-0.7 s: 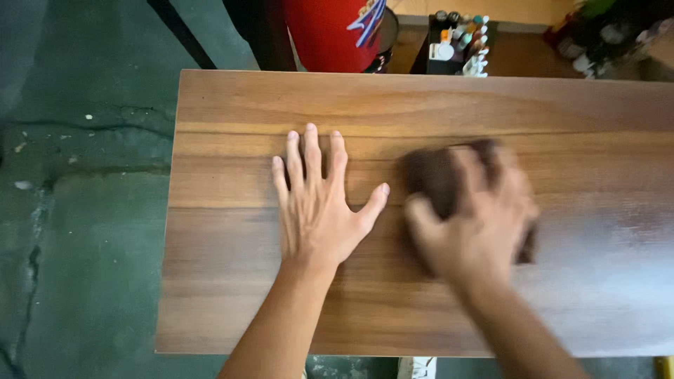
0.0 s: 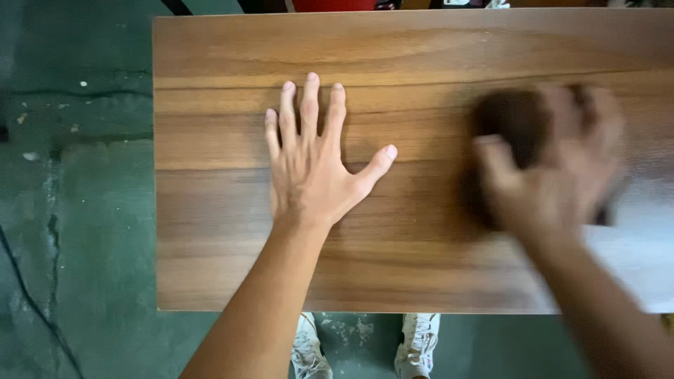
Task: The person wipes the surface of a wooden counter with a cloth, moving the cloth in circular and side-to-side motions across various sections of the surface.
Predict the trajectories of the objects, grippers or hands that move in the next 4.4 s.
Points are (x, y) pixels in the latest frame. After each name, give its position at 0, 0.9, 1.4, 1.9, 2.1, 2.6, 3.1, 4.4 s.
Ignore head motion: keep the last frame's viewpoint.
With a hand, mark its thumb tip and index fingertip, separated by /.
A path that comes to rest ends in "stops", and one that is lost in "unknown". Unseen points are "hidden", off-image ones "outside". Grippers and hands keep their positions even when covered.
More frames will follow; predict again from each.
dark brown cloth: (537, 158) (438, 79) (548, 173) (495, 189) (642, 187) (483, 209) (366, 243) (295, 243)
left hand: (387, 149)/(336, 87) (363, 123)/(320, 75) (351, 143)/(305, 85) (349, 150)/(305, 90) (351, 149)/(305, 90) (349, 147)/(306, 88) (322, 112)/(280, 75) (282, 88)/(245, 53)
right hand: (491, 137)/(547, 88) (394, 74)/(436, 16) (484, 180)/(525, 121) (440, 207)/(463, 138) (585, 176)/(640, 125) (428, 233)/(459, 164) (333, 238)/(369, 186) (252, 306)/(234, 221)

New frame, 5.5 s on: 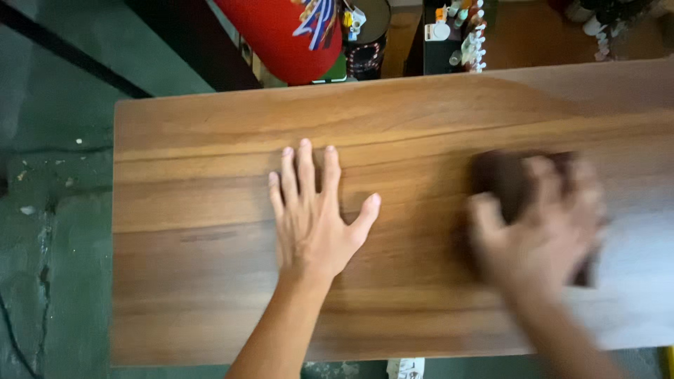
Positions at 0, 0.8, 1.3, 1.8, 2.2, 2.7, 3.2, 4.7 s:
dark brown cloth: (530, 216) (532, 216) outside (637, 195) (616, 126) outside outside (653, 205)
left hand: (373, 198)/(330, 147) (374, 196)/(331, 149) (396, 189)/(351, 150) (460, 176)/(417, 133) (458, 154)/(393, 113) (551, 163)/(489, 111) (555, 177)/(515, 126) (601, 163)/(561, 167)
right hand: (484, 200)/(531, 162) (482, 203)/(535, 163) (619, 209)/(661, 159) (578, 209)/(593, 151) (570, 115)/(616, 77) (626, 259)/(653, 200) (612, 214)/(650, 153) outside

